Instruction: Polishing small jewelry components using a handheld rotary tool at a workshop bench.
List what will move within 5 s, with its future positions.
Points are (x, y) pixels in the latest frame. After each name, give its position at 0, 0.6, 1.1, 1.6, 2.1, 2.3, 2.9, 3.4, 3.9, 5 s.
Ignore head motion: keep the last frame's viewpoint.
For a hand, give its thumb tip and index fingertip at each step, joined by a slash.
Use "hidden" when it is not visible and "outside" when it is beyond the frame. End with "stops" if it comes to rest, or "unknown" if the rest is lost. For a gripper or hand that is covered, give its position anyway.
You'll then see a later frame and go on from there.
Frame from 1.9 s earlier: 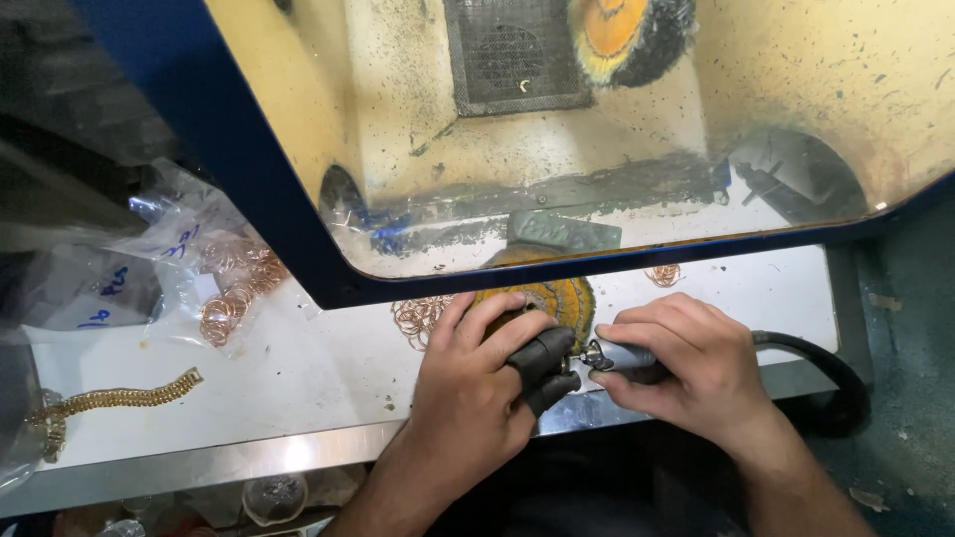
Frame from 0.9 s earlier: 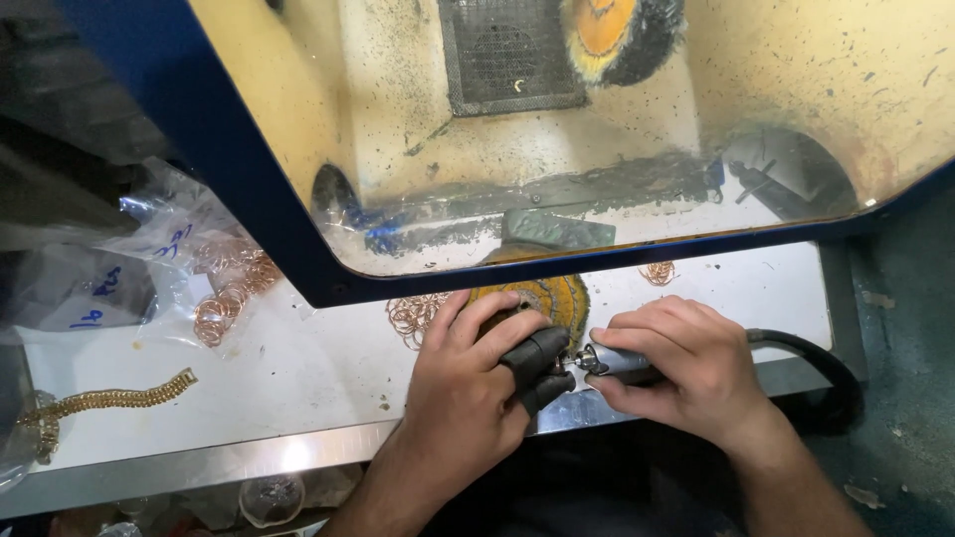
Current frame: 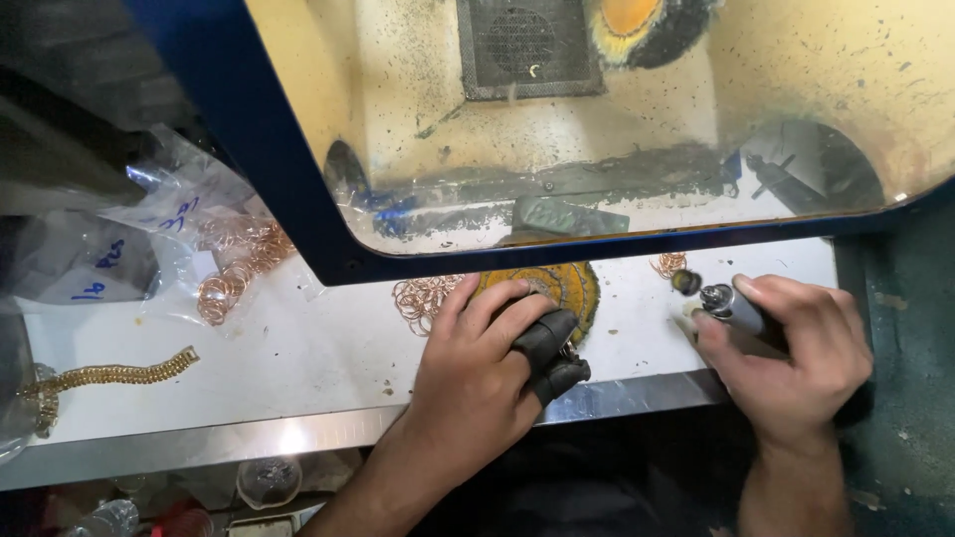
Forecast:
grey handheld rotary tool: (740, 310) (728, 304) (733, 300) (766, 271) (736, 265) (722, 262) (727, 270) (715, 294) (616, 293) (630, 315)
small stack of copper rings: (570, 351) (472, 327) hidden hidden hidden hidden hidden hidden hidden hidden
small stack of copper rings: hidden hidden hidden hidden hidden hidden hidden (671, 295) (567, 333) hidden
left hand: (576, 368)/(557, 331) (495, 343)/(459, 286) (431, 382)/(379, 319) (559, 427)/(554, 406) (564, 428)/(543, 411) (563, 425)/(527, 423) (552, 422)/(528, 420) (566, 440)/(572, 408) (558, 427)/(559, 382) (566, 364)/(550, 320)
right hand: (694, 310)/(737, 289) (691, 298)/(732, 278) (697, 292)/(736, 274) (714, 272)/(767, 240) (692, 271)/(730, 263) (689, 268)/(705, 214) (688, 272)/(739, 286) (670, 302)/(691, 270) (569, 337)/(600, 269) (570, 350)/(604, 294)

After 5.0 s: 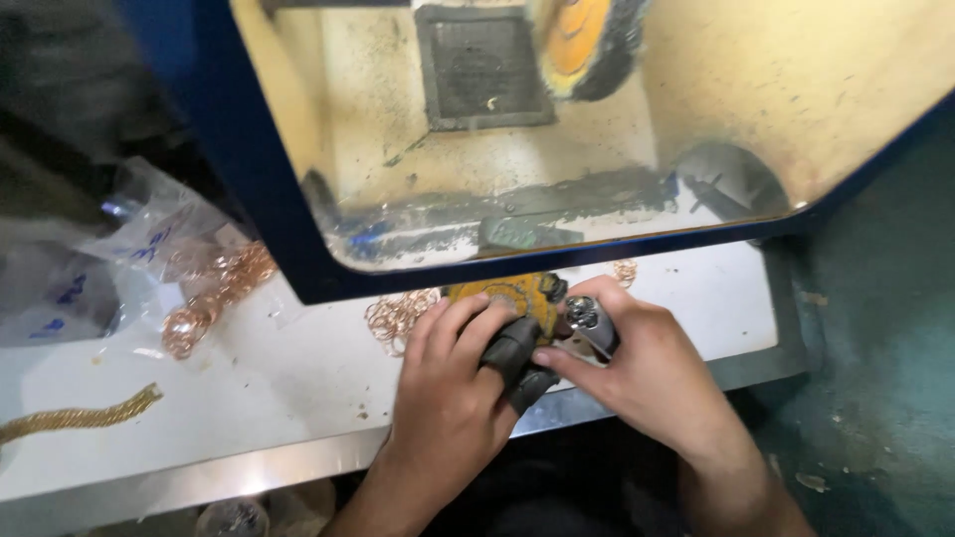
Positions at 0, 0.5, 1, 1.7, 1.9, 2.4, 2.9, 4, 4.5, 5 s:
grey handheld rotary tool: (592, 324) (662, 228) (615, 308) (575, 311) (595, 311) (604, 315) (608, 313) (631, 303) (621, 314) (597, 350)
left hand: (537, 372)/(519, 332) (550, 384)/(518, 341) (542, 378)/(522, 333) (535, 365)/(523, 328) (519, 381)/(512, 348) (515, 381)/(515, 345) (512, 383)/(515, 344) (523, 379)/(519, 345) (532, 375)/(530, 336) (512, 381)/(527, 343)
right hand: (540, 360)/(567, 306) (635, 248)/(654, 214) (581, 335)/(581, 307) (548, 349)/(559, 285) (552, 343)/(567, 289) (552, 349)/(574, 296) (550, 368)/(579, 298) (606, 305)/(636, 271) (597, 330)/(628, 297) (575, 365)/(586, 330)

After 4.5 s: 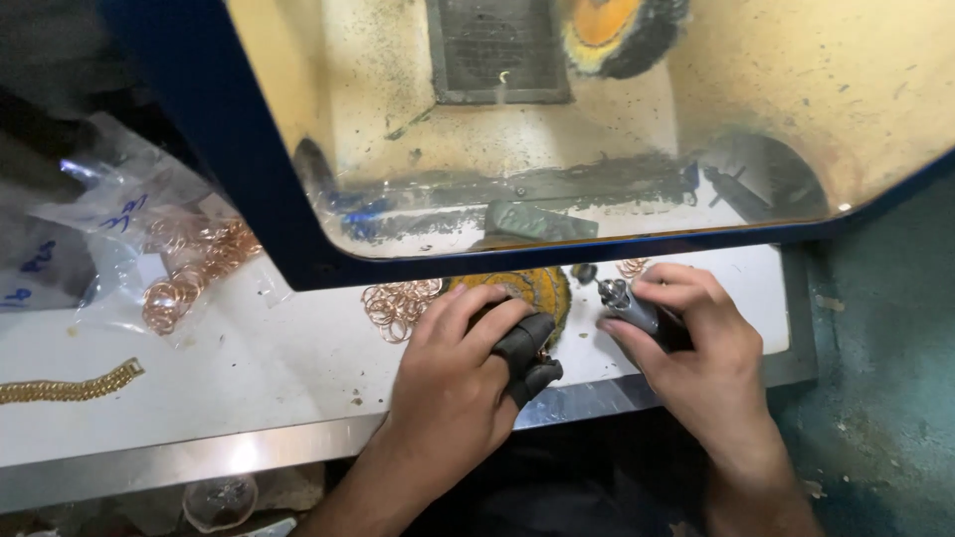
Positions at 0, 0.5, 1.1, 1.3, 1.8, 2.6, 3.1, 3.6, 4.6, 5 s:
grey handheld rotary tool: (634, 309) (606, 346) stops
left hand: (536, 369)/(537, 328) (516, 374)/(532, 335) (516, 376)/(533, 339) (517, 376)/(531, 341) (543, 367)/(540, 332) (526, 368)/(534, 337) (544, 367)/(536, 336) (546, 366)/(532, 343) (547, 368)/(542, 335) (553, 370)/(541, 338)
right hand: (606, 324)/(643, 292) (581, 360)/(596, 325) (574, 356)/(591, 322) (575, 356)/(592, 322) (576, 364)/(592, 328) (573, 358)/(591, 324) (576, 365)/(592, 328) (573, 356)/(592, 324) (576, 367)/(592, 327) (576, 366)/(591, 328)

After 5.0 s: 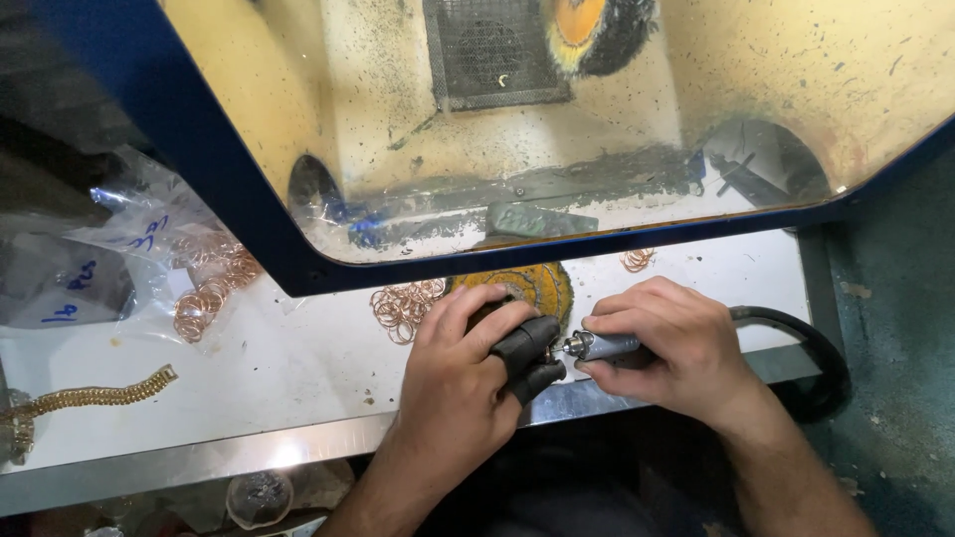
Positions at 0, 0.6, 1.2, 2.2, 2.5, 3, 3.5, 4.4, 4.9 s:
grey handheld rotary tool: (609, 345) (609, 341) (609, 342) (610, 346) (610, 345) (639, 336) (671, 310) (677, 307) (678, 303)
small stack of copper rings: (551, 354) (551, 350) (550, 351) (550, 353) (551, 352) (549, 350) (552, 351) (445, 332) hidden
left hand: (553, 367)/(541, 336) (557, 368)/(544, 329) (552, 366)/(540, 336) (555, 366)/(535, 340) (547, 367)/(539, 339) (557, 374)/(532, 333) (519, 381)/(516, 353) (459, 352)/(420, 296) (423, 351)/(377, 293)
right hand: (578, 363)/(592, 326) (576, 356)/(590, 320) (575, 359)/(593, 322) (578, 361)/(592, 326) (579, 364)/(592, 325) (605, 346)/(623, 313) (638, 311)/(673, 291) (645, 302)/(679, 285) (652, 296)/(683, 280)

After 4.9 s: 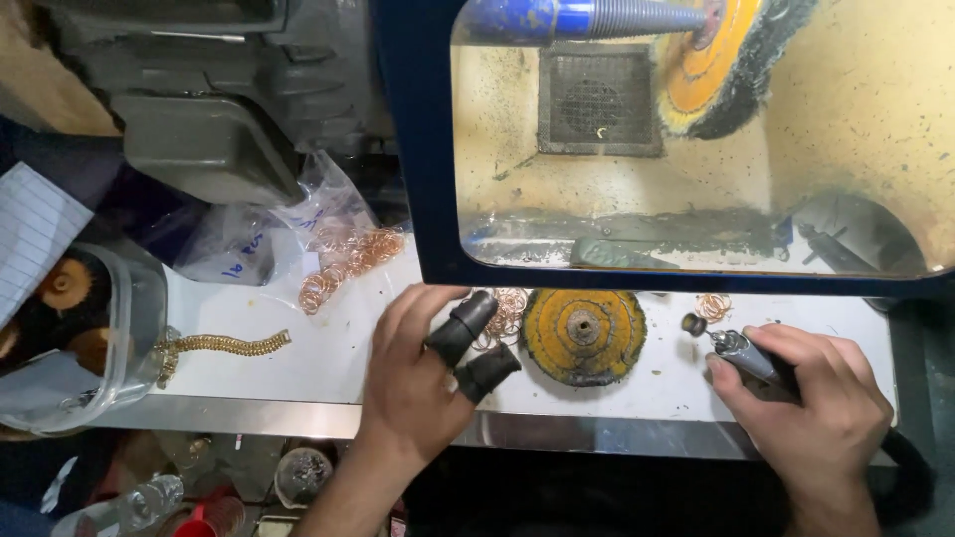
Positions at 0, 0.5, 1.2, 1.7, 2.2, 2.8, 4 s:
grey handheld rotary tool: (749, 358) (843, 355) (779, 316) (816, 322) (805, 326) (671, 340) (655, 336)
small copper ring: hidden hidden hidden hidden (758, 327) (634, 339) hidden
left hand: (502, 356)/(470, 297) (597, 420)/(570, 397) (593, 410)/(587, 366) (596, 413)/(588, 362) (591, 411)/(588, 357) (579, 414)/(586, 360) (584, 401)/(586, 393)
right hand: (723, 347)/(758, 336) (788, 345)/(851, 319) (733, 324)/(787, 331) (779, 319)/(812, 326) (754, 337)/(789, 318) (639, 353)/(651, 297) (620, 375)/(635, 302)

